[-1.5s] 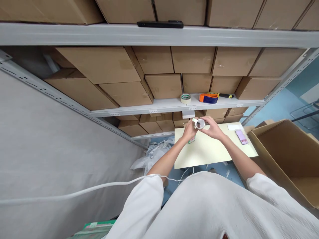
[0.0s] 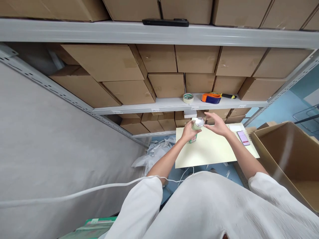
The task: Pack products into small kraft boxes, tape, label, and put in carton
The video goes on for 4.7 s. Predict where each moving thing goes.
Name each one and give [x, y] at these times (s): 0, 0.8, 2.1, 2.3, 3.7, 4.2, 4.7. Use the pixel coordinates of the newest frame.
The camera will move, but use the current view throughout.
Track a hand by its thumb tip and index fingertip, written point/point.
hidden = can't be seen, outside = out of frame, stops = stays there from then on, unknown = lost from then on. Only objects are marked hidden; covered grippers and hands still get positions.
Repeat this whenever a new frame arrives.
white and green bottle lid: [199, 122] [206, 119] [198, 126] [199, 125] [197, 125] stops
right hand: [204, 125]/[202, 112] [207, 119]/[203, 114] [202, 129]/[194, 122] [200, 130]/[194, 121] [199, 131]/[193, 121] [201, 126]/[196, 119] [197, 129]/[197, 121]

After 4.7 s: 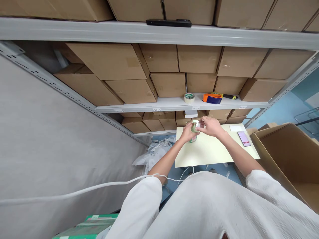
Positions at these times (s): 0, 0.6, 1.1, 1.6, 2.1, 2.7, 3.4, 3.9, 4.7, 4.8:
white and green bottle lid: [196, 123] [198, 125] [202, 120] [197, 125] [193, 131] [194, 132] hidden hidden hidden hidden
left hand: [199, 133]/[197, 125] [199, 132]/[197, 122] [191, 134]/[191, 126] [190, 135]/[190, 131] [190, 135]/[191, 132] [189, 136]/[191, 130] [190, 134]/[190, 128] [192, 136]/[192, 132] stops
right hand: [198, 129]/[198, 121] [200, 129]/[194, 121] [200, 124]/[198, 116] [197, 129]/[194, 122] [193, 134]/[192, 128] [199, 129]/[197, 129] [198, 133]/[197, 126] [199, 135]/[197, 132] stops

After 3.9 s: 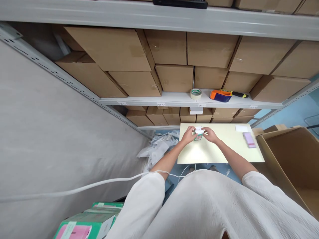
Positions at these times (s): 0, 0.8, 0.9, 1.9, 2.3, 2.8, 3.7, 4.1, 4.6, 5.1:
small green and white product box: [198, 133] [199, 134] [198, 133] [192, 131] [185, 127] stops
orange and blue tape dispenser: [221, 96] [221, 96] [221, 96] [221, 96] [221, 96] [221, 96] [221, 96] [219, 95] [229, 106] [240, 137]
left hand: [196, 134]/[197, 130] [196, 133]/[198, 130] [196, 134]/[198, 131] [190, 131]/[191, 127] [182, 127]/[184, 124] [181, 127]/[183, 123] [195, 136]/[199, 133] [202, 137]/[206, 135] [213, 138]/[216, 136] [224, 142]/[227, 141]
right hand: [204, 134]/[201, 130] [203, 133]/[200, 131] [204, 135]/[200, 132] [195, 134]/[193, 129] [189, 130]/[185, 125] [189, 131]/[186, 124] [220, 109]/[221, 101] [223, 99]/[223, 94] [230, 113]/[230, 110] [238, 142]/[239, 141]

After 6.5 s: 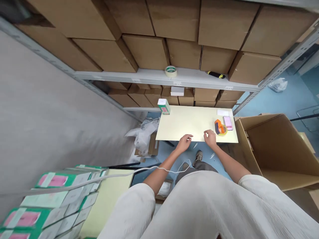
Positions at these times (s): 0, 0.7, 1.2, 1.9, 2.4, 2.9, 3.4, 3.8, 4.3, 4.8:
kraft box with white labels: hidden hidden hidden hidden outside hidden hidden outside [159, 164] [189, 139]
left hand: [190, 139]/[193, 137] [167, 175]/[168, 168] outside outside outside unknown
right hand: [205, 134]/[203, 133] [176, 154]/[174, 156] [145, 226]/[145, 228] outside outside unknown

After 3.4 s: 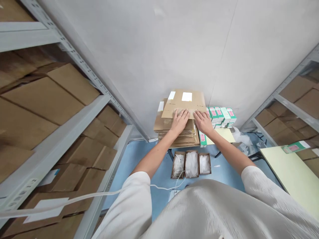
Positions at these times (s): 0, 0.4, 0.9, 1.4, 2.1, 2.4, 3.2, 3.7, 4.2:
kraft box with white labels: [185, 105] [222, 117] [284, 156] [315, 178] [308, 168] [303, 169] [299, 172] [299, 174] [297, 174]
left hand: [185, 119]/[192, 113] [223, 129]/[228, 124] [275, 159]/[282, 160] [300, 174]/[310, 181] [290, 166]/[297, 171] [287, 168]/[292, 171] [279, 167]/[284, 169] [278, 166]/[283, 167] [281, 164]/[284, 164]
right hand: [196, 120]/[192, 113] [230, 131]/[226, 124] [293, 171]/[286, 163] outside/[314, 183] [301, 176]/[300, 175] [301, 180]/[298, 177] [291, 177]/[290, 178] [295, 180]/[296, 178] [297, 183]/[298, 182]

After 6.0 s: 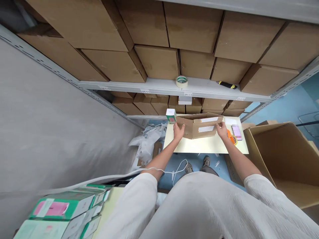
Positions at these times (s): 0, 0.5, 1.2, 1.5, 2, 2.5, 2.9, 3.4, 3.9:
kraft box with white labels: [199, 126] [201, 127] [198, 127] [198, 129] [198, 130] [199, 129] [201, 129] [202, 132] [200, 133]
right hand: [217, 124]/[218, 123] [219, 124]/[215, 127] [211, 128]/[213, 119] [212, 128]/[210, 118] [214, 122]/[210, 124] [210, 128]/[210, 124] [212, 127]/[212, 123] [215, 132]/[214, 128] [211, 130]/[210, 126]

